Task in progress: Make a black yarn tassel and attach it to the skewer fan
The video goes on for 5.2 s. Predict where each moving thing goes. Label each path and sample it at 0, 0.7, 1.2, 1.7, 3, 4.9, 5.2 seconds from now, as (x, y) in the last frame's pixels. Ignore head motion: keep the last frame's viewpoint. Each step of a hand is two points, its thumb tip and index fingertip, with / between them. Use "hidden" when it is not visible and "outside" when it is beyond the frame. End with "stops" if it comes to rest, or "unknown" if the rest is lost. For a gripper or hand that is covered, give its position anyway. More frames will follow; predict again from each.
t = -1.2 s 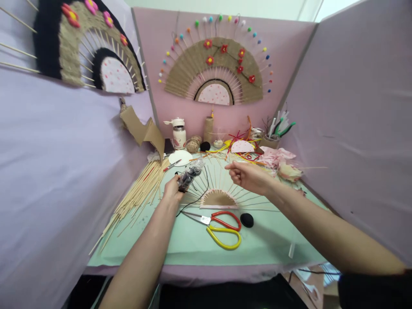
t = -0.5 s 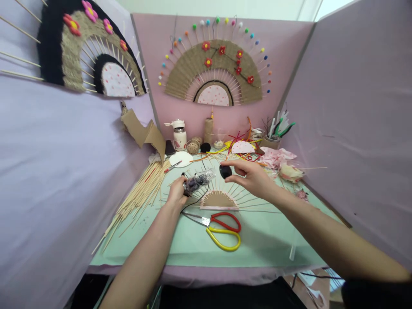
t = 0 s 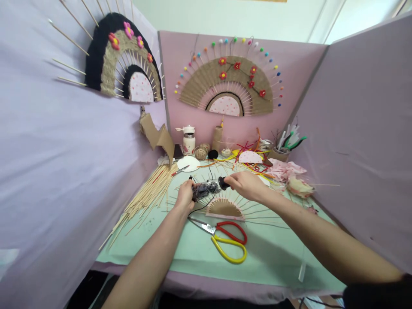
black yarn tassel: hidden (191, 189) (192, 190) (193, 189) (215, 186) (217, 155) (230, 144)
clear plastic bag of black yarn: (205, 189) (231, 145) hidden hidden hidden hidden hidden
small black yarn ball: (223, 183) (252, 133) hidden hidden hidden hidden hidden
left hand: (194, 178)/(193, 183) (192, 179)/(193, 180) (193, 179)/(193, 180) (196, 179)/(194, 181) (211, 189)/(213, 193) (217, 157)/(213, 164) (231, 146)/(224, 155)
right hand: (222, 179)/(231, 186) (249, 136)/(253, 136) unknown

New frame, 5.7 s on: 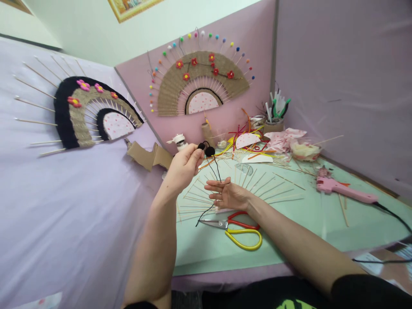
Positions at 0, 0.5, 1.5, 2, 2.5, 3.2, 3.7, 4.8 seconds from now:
black yarn tassel: (201, 148) (209, 170) (185, 176) (190, 169) (200, 179) (215, 195) (214, 188) (208, 197)
left hand: (204, 150)/(200, 160) (209, 173)/(203, 182) (187, 178)/(179, 190) (191, 173)/(183, 185) (197, 181)/(194, 190) (210, 195)/(208, 206) (211, 190)/(215, 193) (210, 184)/(212, 187)
right hand: (219, 175)/(208, 183) (221, 179)/(209, 182) (226, 175)/(211, 177) (221, 185)/(207, 182) (222, 183)/(207, 182) (209, 208)/(206, 197) (211, 194)/(210, 199) (216, 186)/(218, 193)

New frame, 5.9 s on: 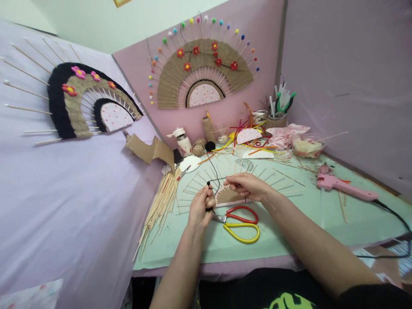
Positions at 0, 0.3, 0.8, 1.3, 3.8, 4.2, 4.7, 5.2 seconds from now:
black yarn tassel: (209, 195) (217, 199) (212, 197) (212, 196) (214, 190) (215, 193) (218, 200) (228, 208)
left hand: (213, 185)/(213, 187) (219, 190)/(219, 192) (213, 188)/(212, 196) (213, 188)/(215, 196) unknown
right hand: (224, 177)/(225, 185) (210, 166)/(213, 168) (217, 195)/(211, 194) (217, 193)/(217, 193) (215, 181)/(216, 186) (217, 180)/(218, 182) (220, 184)/(221, 188) (223, 188)/(224, 191)

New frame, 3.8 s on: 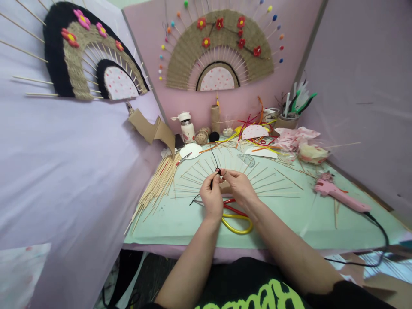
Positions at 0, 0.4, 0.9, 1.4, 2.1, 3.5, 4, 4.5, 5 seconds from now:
black yarn tassel: (215, 179) (215, 182) (217, 189) (226, 198) (222, 202) (223, 204) (224, 203) (227, 221) (230, 230)
right hand: (219, 170)/(217, 175) (220, 169)/(220, 172) (222, 174)/(222, 178) (224, 178)/(224, 182) (219, 186)/(218, 188) (221, 186)/(220, 189) (221, 185)/(222, 189) (215, 204)/(221, 206) (217, 213)/(222, 216)

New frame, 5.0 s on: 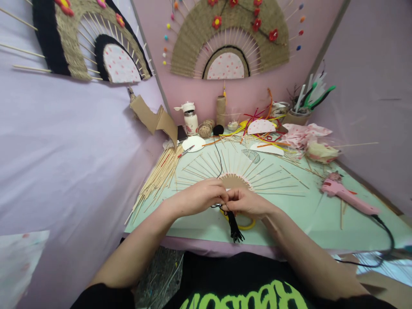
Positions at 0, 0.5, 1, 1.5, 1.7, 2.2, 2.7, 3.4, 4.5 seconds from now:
black yarn tassel: (234, 226) (235, 231) (229, 218) (229, 215) (229, 215) (227, 216) (225, 202) (220, 192) (221, 195)
left hand: (226, 199)/(227, 207) (222, 205)/(225, 213) (213, 196)/(215, 203) (216, 195)/(218, 200) (219, 194)/(218, 194) (223, 191)/(217, 194) (227, 188)/(221, 189) (226, 191)/(219, 187) (226, 193)/(225, 187)
right hand: (220, 208)/(225, 211) (222, 214)/(225, 214) (223, 194)/(224, 198) (221, 194)/(221, 197) (221, 194)/(221, 196) (219, 197)/(219, 199) (227, 185)/(227, 188) (235, 180)/(236, 183) (232, 189)/(230, 191)

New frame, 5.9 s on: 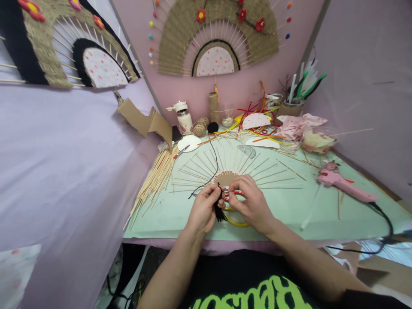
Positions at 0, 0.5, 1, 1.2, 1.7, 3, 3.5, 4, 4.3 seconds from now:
black yarn tassel: (218, 208) (216, 209) (227, 203) (229, 204) (224, 202) (235, 224) (233, 223) (223, 215) (224, 207)
left hand: (224, 187)/(223, 190) (221, 188)/(220, 191) (225, 185)/(222, 189) (226, 188)/(225, 190) (224, 185)/(220, 183) (226, 201)/(236, 202) (221, 203)/(227, 208) (218, 194)/(221, 198) (220, 193)/(222, 196)
right hand: (231, 191)/(231, 195) (228, 189)/(232, 192) (228, 177)/(231, 166) (228, 176)/(236, 159) (224, 185)/(229, 166) (228, 209)/(229, 191) (225, 209)/(229, 192) (224, 197)/(233, 190) (226, 197)/(234, 192)

